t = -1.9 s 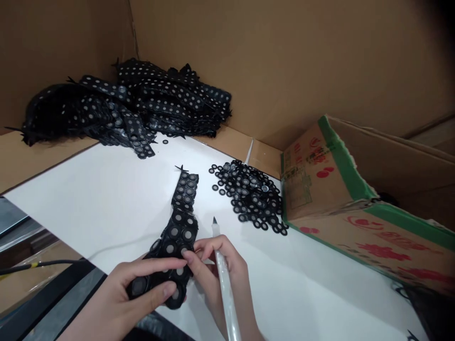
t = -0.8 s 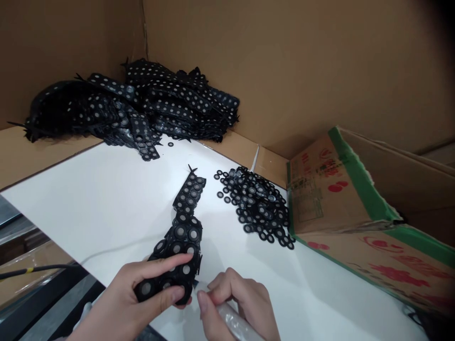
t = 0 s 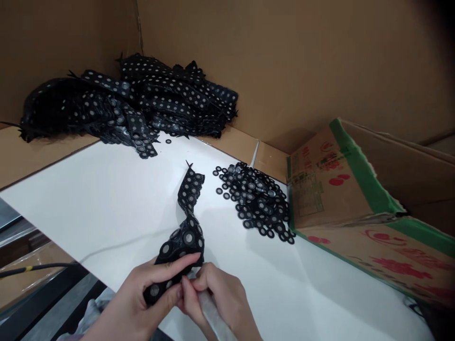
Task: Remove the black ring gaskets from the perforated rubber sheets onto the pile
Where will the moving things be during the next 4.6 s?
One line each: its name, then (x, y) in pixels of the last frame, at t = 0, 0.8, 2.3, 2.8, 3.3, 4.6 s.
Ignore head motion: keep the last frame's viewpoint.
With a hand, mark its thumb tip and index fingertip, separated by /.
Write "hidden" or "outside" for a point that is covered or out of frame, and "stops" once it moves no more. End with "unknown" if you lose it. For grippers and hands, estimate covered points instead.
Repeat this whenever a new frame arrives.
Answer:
black perforated rubber sheet: (182, 242) (182, 239) hidden (178, 251) (207, 239) (226, 239)
white pen-shaped tool: (215, 317) (274, 314) (298, 300) (303, 296) stops
left hand: (188, 281)/(198, 255) (183, 280)/(190, 247) unknown
right hand: (189, 279)/(194, 304) (215, 261)/(219, 315) (314, 299)/(293, 270) (188, 210)/(181, 223) (210, 240)/(218, 198) (256, 190)/(245, 200)

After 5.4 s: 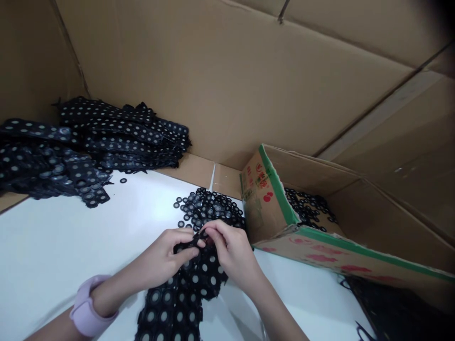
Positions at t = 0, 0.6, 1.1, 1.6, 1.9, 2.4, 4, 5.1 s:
black perforated rubber sheet: (181, 289) (178, 285) (175, 289) (176, 285) (175, 285) (173, 294) hidden (174, 284)
left hand: (201, 246)/(205, 255) (202, 249)/(196, 251) (197, 254)/(199, 255) (197, 245)/(198, 233) (194, 245)/(197, 237) (198, 247)/(191, 260) unknown
right hand: (210, 225)/(200, 234) (207, 230)/(197, 224) (201, 237)/(192, 249) (231, 213)/(220, 206) (205, 230)/(193, 223) (194, 236)/(187, 234) (235, 209)/(221, 215) (230, 211)/(217, 216)

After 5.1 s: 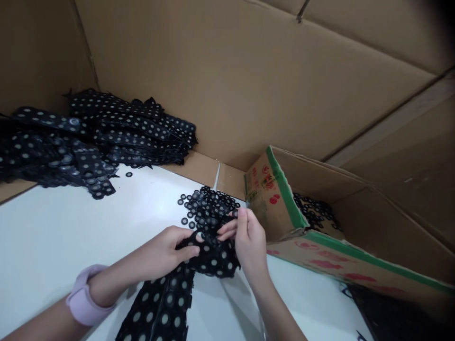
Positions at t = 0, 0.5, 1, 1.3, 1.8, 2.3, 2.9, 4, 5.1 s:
black perforated rubber sheet: (178, 279) (172, 283) (174, 277) (175, 279) (168, 287) (172, 288) (181, 285) (182, 282) (184, 278)
left hand: (204, 249)/(199, 258) (202, 251)/(200, 254) (199, 240)/(199, 243) (197, 238)/(197, 240) (198, 249)/(184, 261) (205, 249)/(199, 260) (204, 256)/(195, 261) (203, 246)/(210, 251) (200, 252)/(202, 261)
right hand: (236, 211)/(222, 215) (199, 237)/(194, 234) (230, 210)/(220, 215) (213, 223)/(205, 212) (198, 237)/(193, 242) (204, 238)/(197, 229) (222, 219)/(212, 226) (209, 227)/(197, 236) (209, 229)/(197, 240)

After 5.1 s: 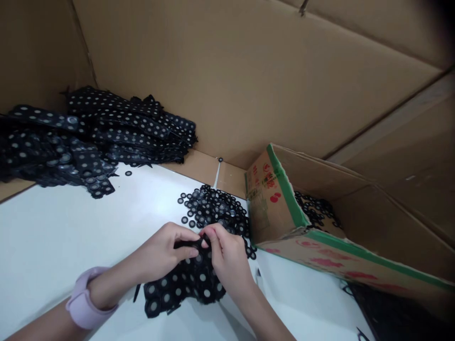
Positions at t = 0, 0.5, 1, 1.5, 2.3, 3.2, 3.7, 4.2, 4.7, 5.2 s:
black perforated rubber sheet: (185, 278) (185, 278) (186, 277) (187, 281) (185, 280) (190, 271) (190, 270) (191, 266) (194, 264) (210, 280)
left hand: (201, 251)/(203, 260) (200, 259)/(201, 255) (202, 252)/(203, 255) (206, 252)/(206, 253) (190, 258)/(198, 254) (206, 254)/(209, 257) (207, 247)/(206, 244) (207, 250)/(199, 263) (205, 248)/(208, 252) (206, 262)/(205, 257)
right hand: (209, 227)/(197, 238) (227, 214)/(219, 199) (198, 249)/(190, 239) (209, 237)/(192, 233) (205, 236)/(196, 228) (234, 210)/(227, 225) (211, 237)/(200, 231) (215, 225)/(205, 238) (231, 213)/(221, 212) (224, 232)/(222, 244)

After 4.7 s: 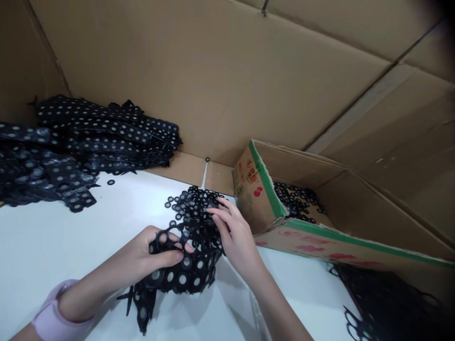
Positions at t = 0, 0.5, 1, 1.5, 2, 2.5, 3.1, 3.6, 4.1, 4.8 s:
black perforated rubber sheet: (178, 269) (195, 283) (172, 298) (179, 296) (179, 297) (181, 279) (180, 286) (165, 277) (180, 272) (170, 277)
left hand: (189, 251)/(193, 254) (189, 265)/(191, 260) (186, 271)/(186, 276) (188, 266)/(189, 271) (191, 278)/(180, 261) (188, 254)/(179, 224) (189, 272)/(189, 237) (186, 256)/(183, 232) (184, 259)/(184, 239) (181, 268)/(188, 234)
right hand: (215, 213)/(206, 213) (206, 232)/(206, 244) (181, 265)/(180, 254) (198, 227)/(193, 243) (201, 228)/(191, 227) (189, 240)/(186, 247) (212, 212)/(206, 220) (177, 257)/(185, 248) (202, 219)/(199, 235) (178, 284)/(186, 256)

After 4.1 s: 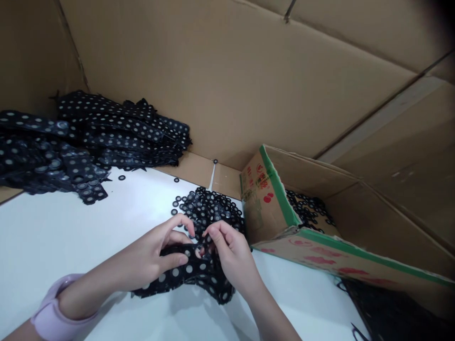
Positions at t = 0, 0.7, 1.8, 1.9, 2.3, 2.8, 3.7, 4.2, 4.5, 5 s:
black perforated rubber sheet: (188, 272) (178, 275) (181, 286) (182, 285) (192, 287) (200, 284) (185, 273) (179, 277) (184, 281) (187, 271)
left hand: (194, 259)/(193, 239) (189, 268)/(196, 234) (191, 257)/(194, 230) (192, 256)/(194, 231) (190, 265)/(198, 240) (193, 272)/(193, 270) (189, 273)/(189, 266) (187, 273)/(180, 277) (188, 272)/(183, 277) (188, 264)/(187, 261)
right hand: (212, 220)/(207, 236) (185, 283)/(194, 256) (191, 259)/(196, 250) (199, 247)/(196, 254) (222, 215)/(215, 235) (209, 234)/(205, 226) (217, 220)/(207, 213) (179, 255)/(179, 258) (196, 231)/(202, 263) (217, 218)/(205, 216)

